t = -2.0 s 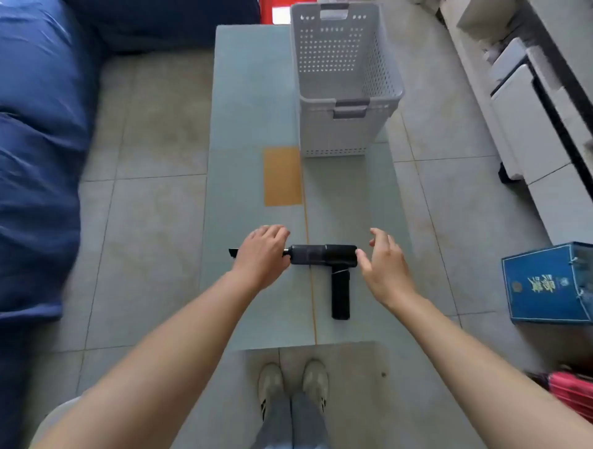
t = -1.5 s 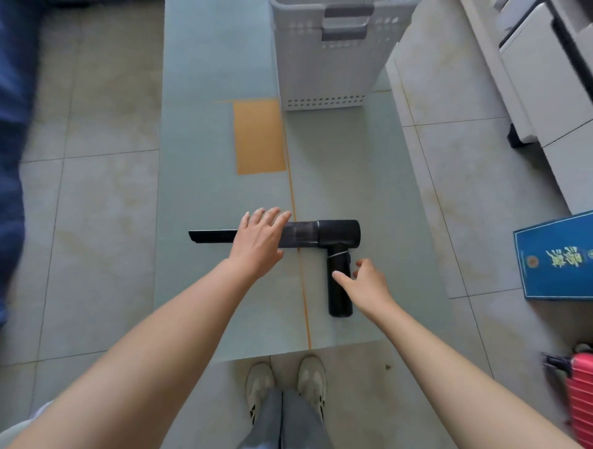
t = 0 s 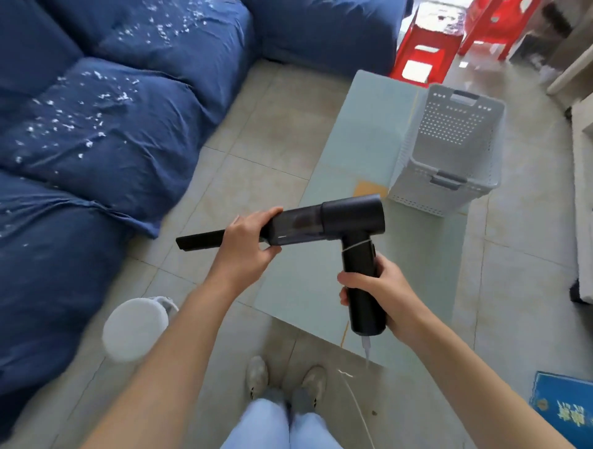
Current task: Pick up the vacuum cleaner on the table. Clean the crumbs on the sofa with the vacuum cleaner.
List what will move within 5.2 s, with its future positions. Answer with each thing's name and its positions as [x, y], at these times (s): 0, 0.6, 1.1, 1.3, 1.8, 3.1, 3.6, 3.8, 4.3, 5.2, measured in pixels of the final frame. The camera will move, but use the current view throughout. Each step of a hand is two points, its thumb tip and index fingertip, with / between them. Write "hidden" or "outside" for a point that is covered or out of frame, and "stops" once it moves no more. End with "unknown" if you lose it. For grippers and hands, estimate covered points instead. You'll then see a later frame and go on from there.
black handheld vacuum cleaner: [329, 221] outside outside outside outside outside outside outside outside outside
left hand: [278, 247]/[280, 207] outside outside outside outside outside outside outside outside outside
right hand: [336, 283]/[349, 268] [70, 206]/[46, 239] outside outside outside outside outside outside outside outside

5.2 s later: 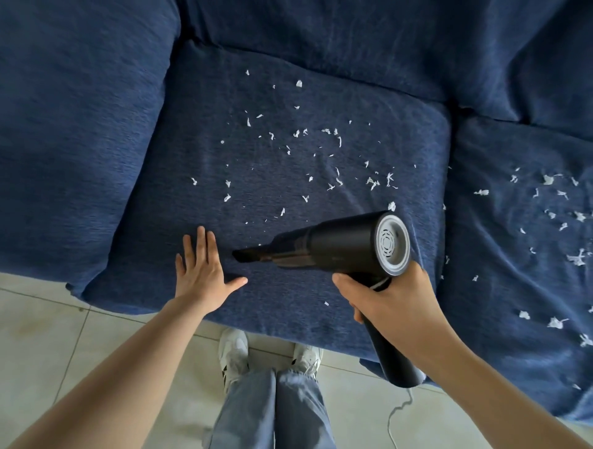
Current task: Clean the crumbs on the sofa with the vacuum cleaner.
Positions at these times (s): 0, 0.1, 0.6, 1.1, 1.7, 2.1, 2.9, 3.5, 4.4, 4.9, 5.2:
black handheld vacuum cleaner: [339, 244] [351, 246] [378, 269] [374, 267] [332, 217] [320, 205] [303, 199] [317, 193] [322, 198] [301, 144] [287, 147]
left hand: [249, 275]/[206, 231] [248, 275]/[206, 230] [252, 277]/[218, 226] [253, 275]/[219, 226] [244, 259]/[211, 219] [236, 246]/[206, 218] [231, 228]/[215, 197] [226, 235]/[218, 196] [253, 215]/[245, 174] [245, 192]/[247, 155] [244, 191]/[247, 156]
right hand: [337, 273]/[358, 293] [348, 276]/[368, 298] [372, 304]/[390, 332] [367, 302]/[385, 323] [327, 245]/[341, 268] [312, 234]/[322, 251] [297, 213]/[299, 226] [312, 204]/[315, 219] [316, 212]/[320, 225] [298, 157]/[303, 174] [285, 163]/[292, 181]

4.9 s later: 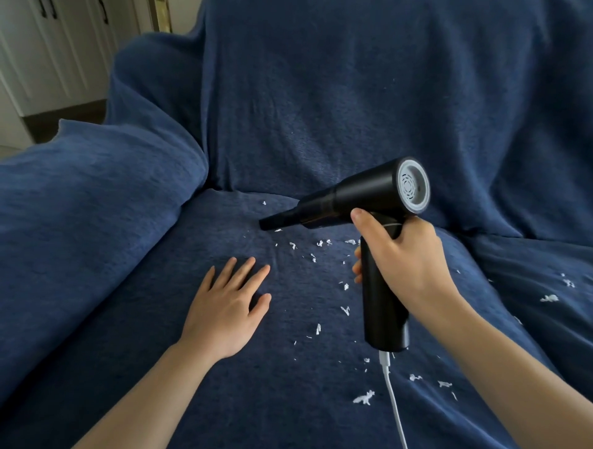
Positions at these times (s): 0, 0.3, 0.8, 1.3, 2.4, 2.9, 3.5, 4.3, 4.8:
black handheld vacuum cleaner: [357, 196] [344, 193] [381, 188] [402, 163] [326, 154] [348, 169] [421, 200] [409, 195] [479, 224]
left hand: [267, 293]/[267, 257] [265, 294]/[267, 259] [264, 294]/[265, 259] [265, 297]/[266, 262] [267, 294]/[267, 261] [267, 293]/[265, 263] [257, 301]/[255, 269] [257, 304]/[253, 272] [273, 329]/[264, 292]
right hand: [354, 212]/[358, 241] [342, 214]/[349, 244] [375, 205]/[383, 238] [398, 170]/[410, 203] [319, 167]/[326, 186] [339, 187]/[347, 212] [408, 224]/[418, 252] [400, 214]/[403, 236] [469, 250]/[473, 280]

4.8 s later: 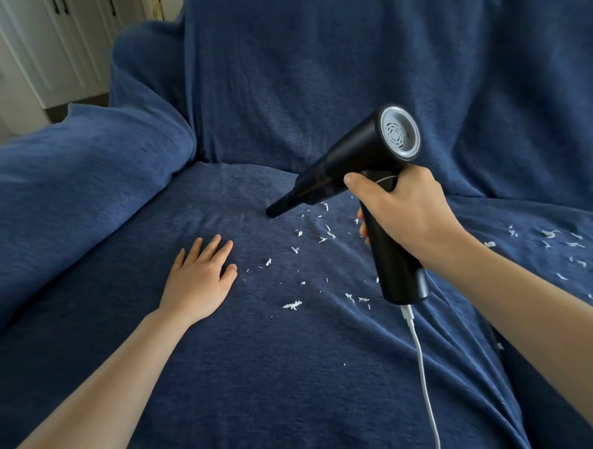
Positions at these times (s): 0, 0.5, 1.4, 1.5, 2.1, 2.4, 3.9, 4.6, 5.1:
black handheld vacuum cleaner: [357, 156] [364, 175] [410, 208] [425, 203] [395, 192] [433, 192] [372, 146] [418, 153] [420, 149]
left hand: [232, 261]/[228, 235] [232, 267]/[231, 239] [225, 280]/[227, 253] [230, 277]/[235, 252] [248, 271]/[245, 246] [254, 260]/[249, 238] [264, 250]/[264, 231] stops
right hand: [349, 176]/[358, 201] [357, 199]/[371, 229] [410, 237]/[433, 272] [422, 234]/[444, 270] [391, 220]/[407, 252] [428, 225]/[447, 263] [368, 165]/[379, 189] [413, 173]/[423, 198] [418, 164]/[427, 187]

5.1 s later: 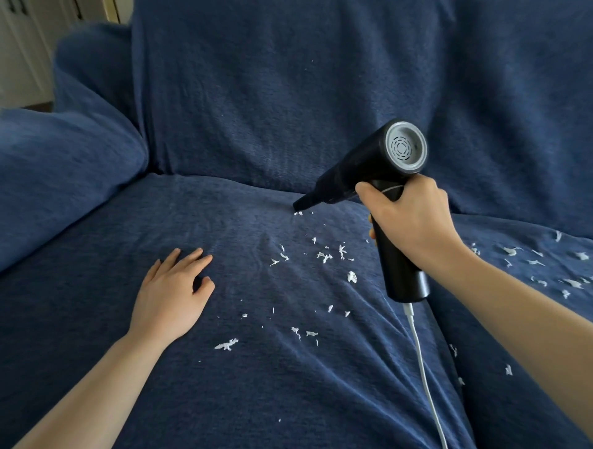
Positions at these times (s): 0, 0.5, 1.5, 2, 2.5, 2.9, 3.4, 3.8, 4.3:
black handheld vacuum cleaner: [366, 165] [389, 161] [416, 175] [412, 190] [388, 202] [386, 216] [400, 233] [370, 266] [377, 287]
left hand: [204, 277]/[208, 255] [206, 277]/[208, 254] [203, 278]/[207, 255] [200, 298]/[211, 275] [190, 306]/[207, 283] [187, 313]/[203, 287] [184, 334]/[191, 299] [175, 337]/[190, 299] [167, 335]/[189, 302]
right hand: [364, 182]/[375, 207] [384, 180]/[393, 206] [409, 192]/[420, 223] [407, 214]/[417, 244] [386, 228]/[400, 256] [384, 239]/[403, 271] [391, 272]/[413, 312] [365, 315]/[399, 361] [373, 344]/[408, 384]

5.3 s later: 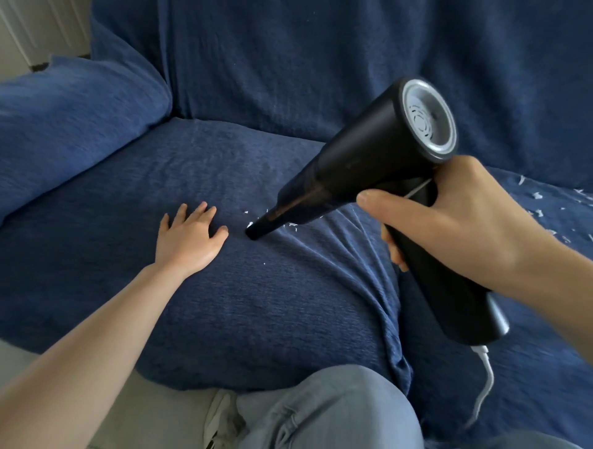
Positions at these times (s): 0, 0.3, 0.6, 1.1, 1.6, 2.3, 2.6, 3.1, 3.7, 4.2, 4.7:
black handheld vacuum cleaner: [366, 153] [423, 168] [426, 169] [360, 155] [370, 146] [429, 153] [454, 151] [439, 152] [472, 152] [431, 140] [449, 132]
left hand: [222, 225]/[212, 204] [230, 227]/[217, 207] [232, 227]/[218, 206] [234, 223]/[224, 202] [262, 226]/[244, 203] [265, 223]/[243, 205] [283, 222]/[261, 204] [293, 229]/[273, 204] [296, 224]/[278, 201] [318, 224]/[305, 200] [314, 223]/[304, 199]
right hand: [364, 195]/[388, 230] [423, 218]/[446, 246] [428, 220]/[450, 251] [362, 188]/[380, 221] [371, 178]/[390, 213] [426, 190]/[440, 225] [456, 187]/[464, 225] [439, 183]/[451, 217] [468, 180]/[482, 215] [428, 163]/[438, 189] [440, 153]/[447, 182]

